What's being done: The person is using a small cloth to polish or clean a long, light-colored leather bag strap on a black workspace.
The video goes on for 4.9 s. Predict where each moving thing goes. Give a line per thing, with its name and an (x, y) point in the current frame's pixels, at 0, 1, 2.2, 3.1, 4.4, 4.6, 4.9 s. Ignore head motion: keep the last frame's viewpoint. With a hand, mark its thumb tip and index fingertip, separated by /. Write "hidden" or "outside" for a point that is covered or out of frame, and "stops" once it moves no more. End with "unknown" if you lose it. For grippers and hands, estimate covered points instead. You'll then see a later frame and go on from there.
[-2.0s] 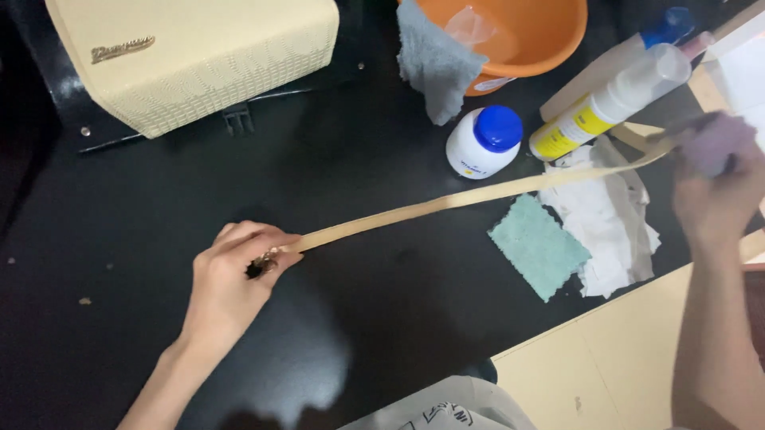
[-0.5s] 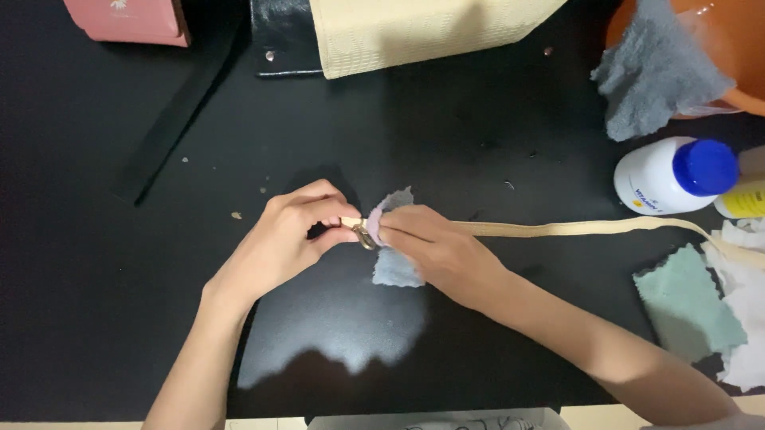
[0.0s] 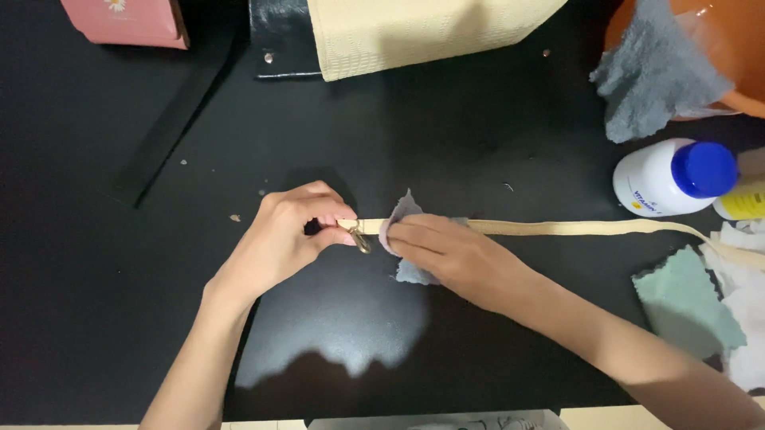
small gray-lilac polishing cloth: (405, 233) (394, 225) (396, 208) (386, 179) (388, 184) (388, 178) (387, 189)
left hand: (354, 238)/(360, 225) (350, 251)/(390, 196) (357, 238)/(362, 223) (336, 265)/(372, 200) (344, 248)/(365, 195) (340, 252)/(369, 200) (337, 257)/(366, 192)
right hand: (410, 254)/(387, 244) (404, 230)/(384, 218) (407, 224)/(386, 228) (396, 216)/(370, 207) (404, 208)/(377, 211) (403, 204)/(369, 202) (397, 208)/(370, 208)

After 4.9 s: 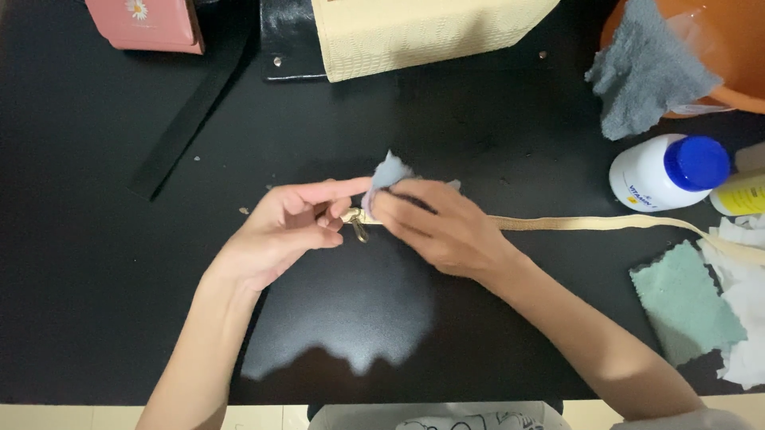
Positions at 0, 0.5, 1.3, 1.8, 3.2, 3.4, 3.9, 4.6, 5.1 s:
small gray-lilac polishing cloth: (387, 182) (384, 199) (387, 204) (388, 207) (435, 213) (387, 211) (427, 208) (390, 212) (426, 210)
left hand: (339, 246)/(368, 185) (332, 197)/(352, 171) (357, 234)/(375, 178) (357, 233)/(367, 176) (354, 235)/(365, 190) (354, 234)/(365, 189) (356, 233)/(368, 193) stops
right hand: (397, 200)/(372, 199) (399, 220)/(379, 214) (398, 226)/(378, 227) (401, 238)/(373, 225) (420, 240)/(419, 228) (391, 243)/(383, 228) (424, 237)/(420, 224) (403, 242)/(383, 226) (448, 240)/(416, 229)

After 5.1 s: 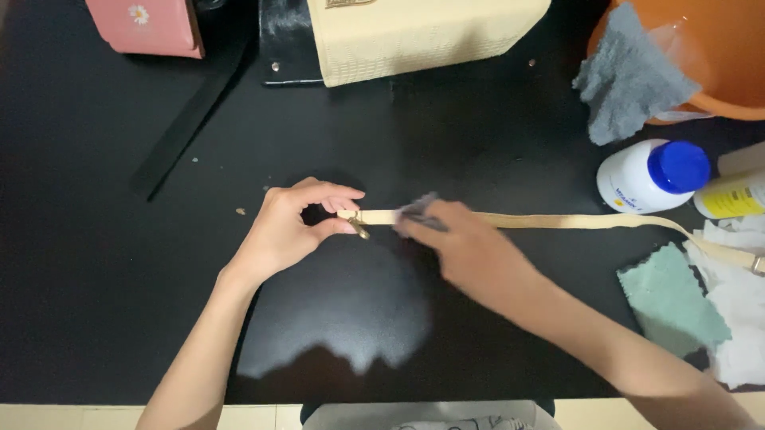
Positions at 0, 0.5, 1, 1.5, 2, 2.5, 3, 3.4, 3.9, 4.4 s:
small gray-lilac polishing cloth: (417, 213) (426, 218) (430, 216) (406, 214) (384, 207) (385, 209) (393, 208) (465, 217) (431, 214) (390, 212)
left hand: (355, 233)/(361, 200) (355, 234)/(362, 204) (355, 233)/(364, 208) (356, 232)/(362, 208) (354, 232)/(361, 205) (355, 230)/(362, 199) (354, 231)/(360, 199) (353, 232)/(362, 201) (352, 232)/(362, 204) (339, 228)/(355, 205)
right hand: (439, 242)/(408, 232) (445, 238)/(411, 236) (453, 234)/(419, 237) (437, 235)/(408, 241) (420, 233)/(393, 235) (427, 237)/(400, 237) (429, 234)/(407, 240) (498, 241)/(471, 241) (473, 237)/(444, 244) (425, 229)/(397, 238)

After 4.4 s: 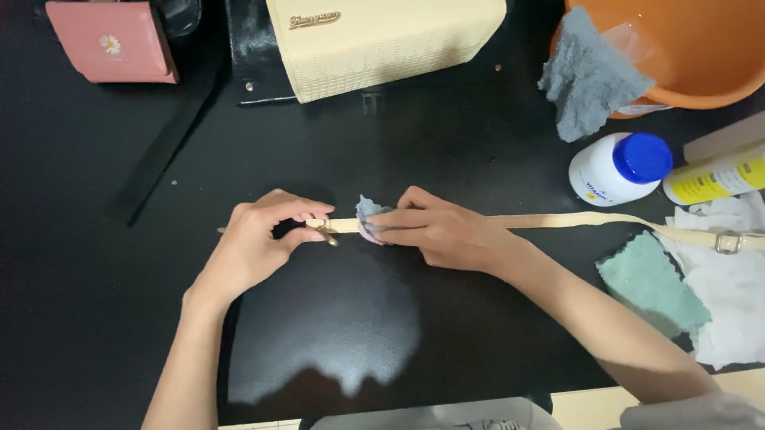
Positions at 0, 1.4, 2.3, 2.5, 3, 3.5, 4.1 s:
small gray-lilac polishing cloth: (372, 219) (388, 221) (449, 217) (501, 217) (413, 223) (444, 213) (502, 214)
left hand: (321, 237)/(335, 213) (296, 233)/(316, 221) (287, 236)/(307, 221) (287, 237)/(306, 221) (283, 234)/(302, 219) stops
right hand: (407, 232)/(380, 243) (430, 231)/(402, 245) (503, 244)/(453, 235) (541, 244)/(502, 234) (472, 241)/(419, 236) (498, 237)/(441, 233) (551, 237)/(503, 229)

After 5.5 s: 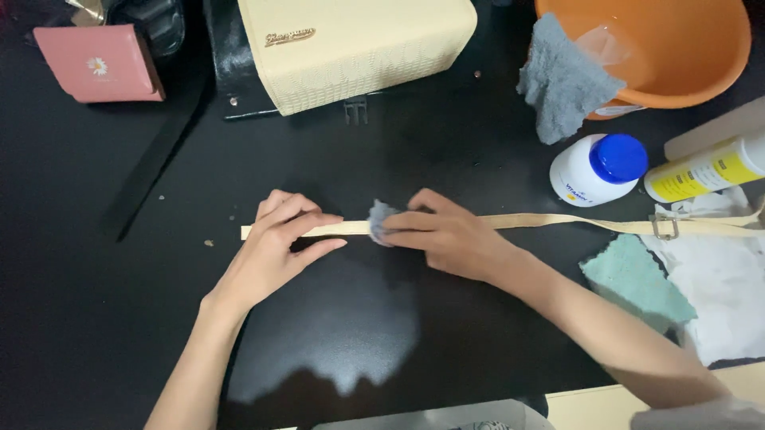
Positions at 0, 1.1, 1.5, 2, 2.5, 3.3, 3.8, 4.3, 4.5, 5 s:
cream leather bag strap: (502, 221) (510, 221) (497, 223) (478, 225) (439, 224) (404, 231) (403, 228) (406, 229) (405, 231) (403, 234)
small gray-lilac polishing cloth: (382, 222) (424, 222) (465, 218) (433, 220) (465, 215) (387, 227) (350, 227) (342, 231) (367, 233) (388, 245)
left hand: (339, 242)/(344, 224) (404, 231)/(390, 224) (400, 226)/(386, 227) (370, 250)/(353, 237) (295, 250)/(294, 244) (350, 252)/(346, 237) (341, 254)/(338, 235) (305, 193)/(332, 184) (297, 186)/(332, 183) (289, 185)/(335, 192)
right hand: (422, 234)/(391, 242) (463, 240)/(435, 245) (496, 239)/(469, 242) (466, 240)/(439, 244) (502, 235)/(464, 226) (418, 243)/(391, 249) (381, 235)/(358, 250) (350, 257)/(329, 241) (380, 262)/(360, 234) (379, 286)/(372, 231)

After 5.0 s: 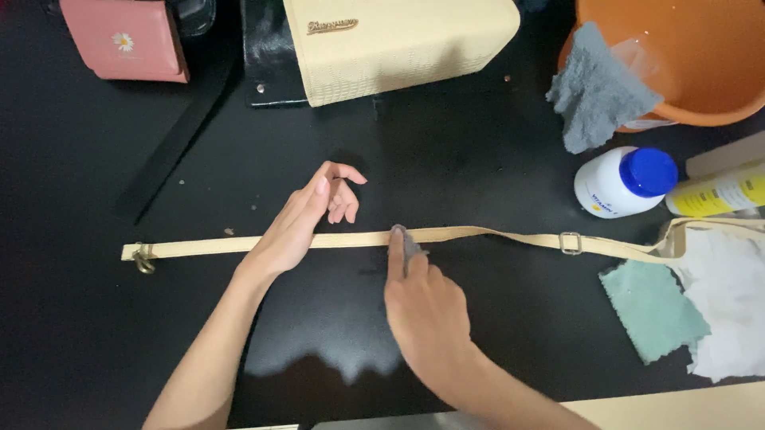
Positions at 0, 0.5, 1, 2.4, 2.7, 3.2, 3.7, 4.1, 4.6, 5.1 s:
cream leather bag strap: (428, 234) (430, 231) (467, 193) (454, 200) (454, 201) (452, 199) (453, 200) (451, 199) (449, 198) (437, 212)
small gray-lilac polishing cloth: (408, 244) (383, 251) (453, 218) (417, 221) (406, 225) (425, 225) (462, 221) (471, 212) (431, 220) (434, 225)
left hand: (325, 176)/(363, 186) (328, 182)/(367, 189) (361, 237)/(364, 219) (352, 218)/(359, 221) (357, 216)/(359, 225) (358, 214)/(363, 220) (355, 214)/(364, 217) (348, 215)/(357, 217) (340, 217)/(352, 216) (318, 221)/(335, 218)
right hand: (396, 285)/(392, 229) (374, 295)/(370, 235) (438, 267)/(437, 204) (419, 263)/(406, 208) (410, 267)/(397, 212) (430, 269)/(415, 209) (447, 257)/(445, 206) (465, 247)/(455, 199) (433, 261)/(420, 206) (445, 261)/(428, 212)

